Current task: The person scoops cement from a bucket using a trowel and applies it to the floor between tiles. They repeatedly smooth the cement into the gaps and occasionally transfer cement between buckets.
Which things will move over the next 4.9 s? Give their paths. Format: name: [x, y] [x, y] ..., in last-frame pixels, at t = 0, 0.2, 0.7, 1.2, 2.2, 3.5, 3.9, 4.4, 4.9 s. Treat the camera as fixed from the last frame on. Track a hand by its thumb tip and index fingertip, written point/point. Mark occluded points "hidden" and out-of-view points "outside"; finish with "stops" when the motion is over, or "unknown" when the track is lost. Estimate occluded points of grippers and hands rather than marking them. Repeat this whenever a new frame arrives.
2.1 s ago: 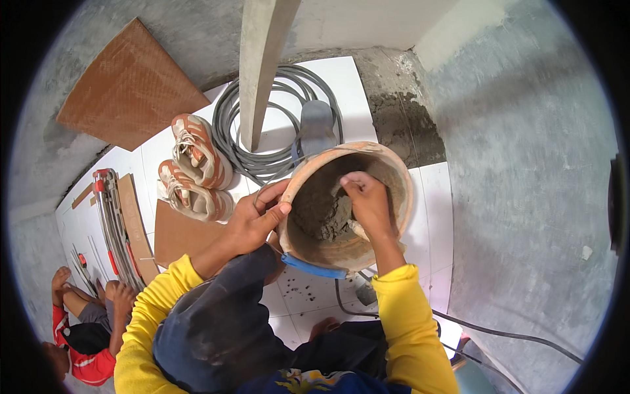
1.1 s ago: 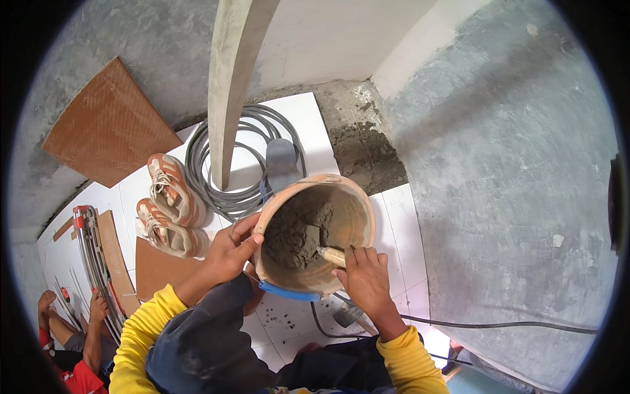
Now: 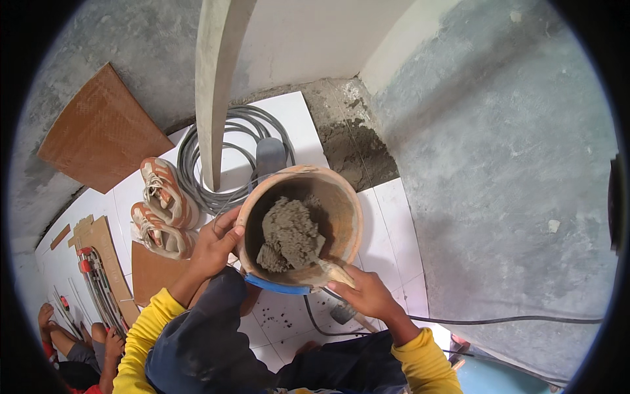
orange bucket with blue handle grip: [299, 230] [297, 226] [292, 230] [295, 226] [323, 260] [295, 236] [291, 232] [291, 233] [271, 239]
metal trowel with wooden handle: [310, 254] [352, 226] [365, 119] [374, 168] [345, 260] [418, 179] [392, 186] [368, 164] [363, 182]
left hand: [243, 229]/[247, 213] [238, 221]/[242, 206] [231, 232]/[234, 215] [238, 226]/[242, 209] [286, 279]/[290, 248] [229, 235]/[232, 215] [229, 233]/[231, 213] [225, 239]/[226, 218] [210, 251]/[210, 229]
right hand: [331, 286]/[337, 269] [372, 263]/[373, 261] [356, 141]/[368, 137] [383, 196]/[380, 199] [347, 276]/[357, 271] [402, 198]/[408, 197] [399, 187]/[396, 190] [378, 172]/[375, 176] [372, 187]/[371, 196]

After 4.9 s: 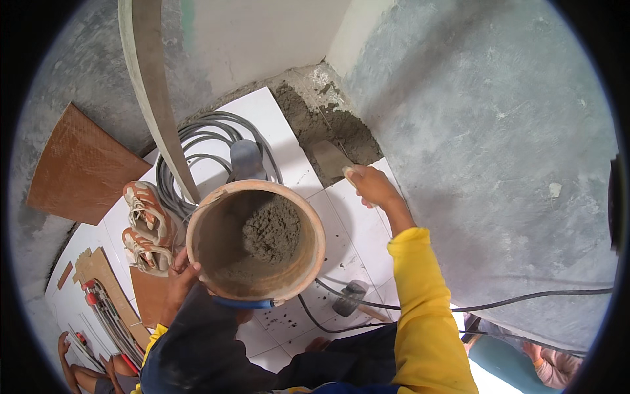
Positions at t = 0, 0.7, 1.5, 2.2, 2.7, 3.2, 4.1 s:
orange bucket with blue handle grip: [256, 242] [253, 244] [256, 243] [254, 242] [302, 245] [312, 253] [267, 228]
metal trowel with wooden handle: [342, 169] [370, 193] [359, 203] [344, 180] [333, 215] [343, 240] [355, 216]
left hand: [197, 265]/[195, 242] [196, 267]/[194, 245] [197, 266]/[195, 244] [195, 265]/[193, 243] [252, 262]/[245, 228] [282, 277]/[279, 247] [207, 247]/[204, 226]
right hand: [351, 173]/[352, 182] [376, 208]/[378, 197] [369, 220]/[371, 206] [352, 197]/[356, 188] [347, 259]/[347, 233] [344, 258]/[352, 248] [375, 248]/[366, 245]

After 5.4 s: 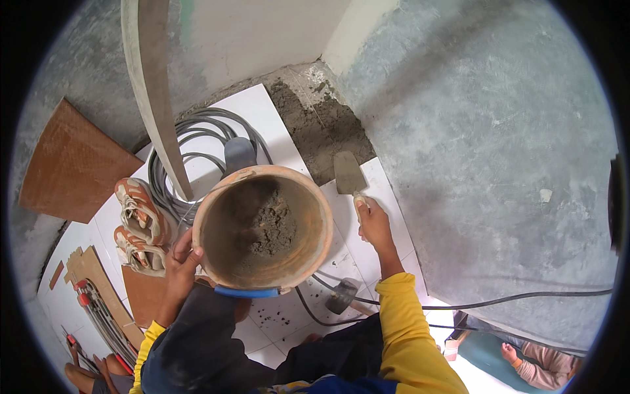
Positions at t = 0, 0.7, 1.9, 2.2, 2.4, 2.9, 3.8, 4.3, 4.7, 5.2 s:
orange bucket with blue handle grip: [263, 230] [262, 230] [257, 234] [253, 235] [249, 238] [248, 237] [253, 236] stops
metal trowel with wooden handle: [353, 190] [363, 154] [354, 179] [352, 179] [331, 154] [353, 161] [362, 171] [362, 116] [382, 155] [371, 145]
left hand: [200, 249]/[196, 225] [198, 249]/[195, 226] [194, 256]/[193, 233] [190, 259]/[189, 235] [189, 262]/[188, 239] [187, 262]/[187, 239] [192, 259]/[192, 236] [192, 262]/[191, 242] stops
right hand: [363, 200]/[362, 200] [365, 155]/[365, 166] [357, 189]/[359, 186] [355, 193]/[348, 193] [335, 162]/[325, 165] [350, 165]/[344, 165] [357, 179]/[362, 179] [373, 116]/[378, 127] [393, 153]/[399, 154] [381, 140]/[388, 144]

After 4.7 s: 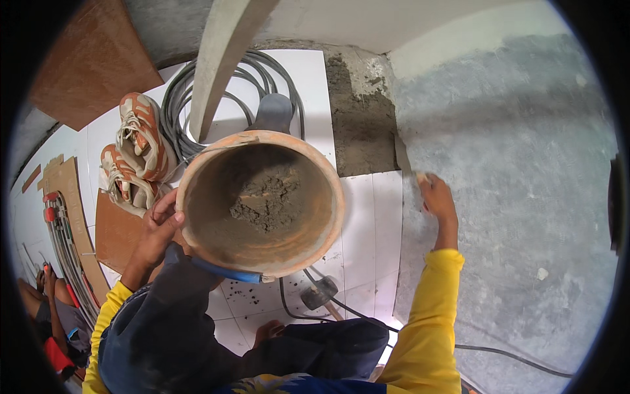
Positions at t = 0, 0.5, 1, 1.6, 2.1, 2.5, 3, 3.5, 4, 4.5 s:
orange bucket with blue handle grip: [260, 205] [260, 205] [257, 203] [222, 202] [221, 201] [213, 203] [219, 207] [223, 207] [222, 209] [219, 211]
metal trowel with wooden handle: [408, 170] [403, 156] [403, 188] [387, 169] [346, 169] [345, 170] [368, 140] [369, 116] [350, 132] [346, 118]
left hand: [182, 216]/[185, 191] [184, 214]/[188, 189] [177, 212]/[181, 186] [156, 205]/[161, 178] [152, 206]/[156, 179] [149, 210]/[152, 182] [156, 213]/[161, 187] [159, 213]/[166, 188] [157, 214]/[161, 190] [153, 218]/[158, 194]
right hand: [421, 174]/[424, 176] [415, 157]/[418, 162] [412, 197]/[409, 202] [379, 170]/[374, 172] [332, 171]/[334, 172] [326, 171]/[329, 173] [353, 139]/[354, 143] [356, 121]/[358, 124] [335, 137]/[341, 139] [342, 132]/[342, 131]

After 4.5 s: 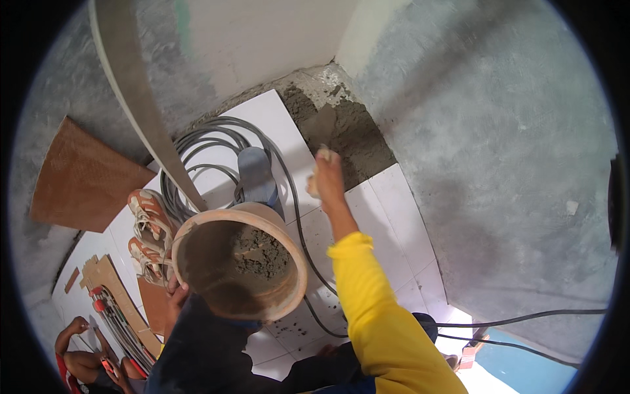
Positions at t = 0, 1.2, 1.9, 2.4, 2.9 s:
orange bucket with blue handle grip: [239, 264] [250, 261] stops
metal trowel with wooden handle: [322, 141] [367, 200] [367, 204] [370, 203] [379, 213]
right hand: [322, 155]/[325, 154] [377, 211]/[383, 200] [380, 222]/[381, 204] [382, 225]/[385, 206] [390, 228]/[393, 212]

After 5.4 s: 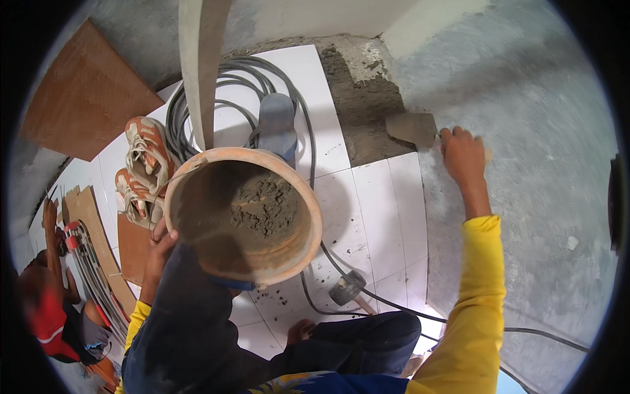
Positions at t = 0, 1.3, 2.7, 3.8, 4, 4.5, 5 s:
orange bucket with blue handle grip: [243, 217] hidden [241, 216] [249, 215] [250, 216] [248, 216] [258, 205]
metal trowel with wooden handle: [430, 133] [368, 122] [333, 79] [366, 87] [369, 88] [348, 81] [410, 168]
right hand: [445, 144]/[446, 138] [366, 114]/[355, 120] [328, 73]/[319, 83] [361, 96]/[370, 95] [359, 102]/[368, 102] [345, 87]/[356, 92] [414, 199]/[413, 193]

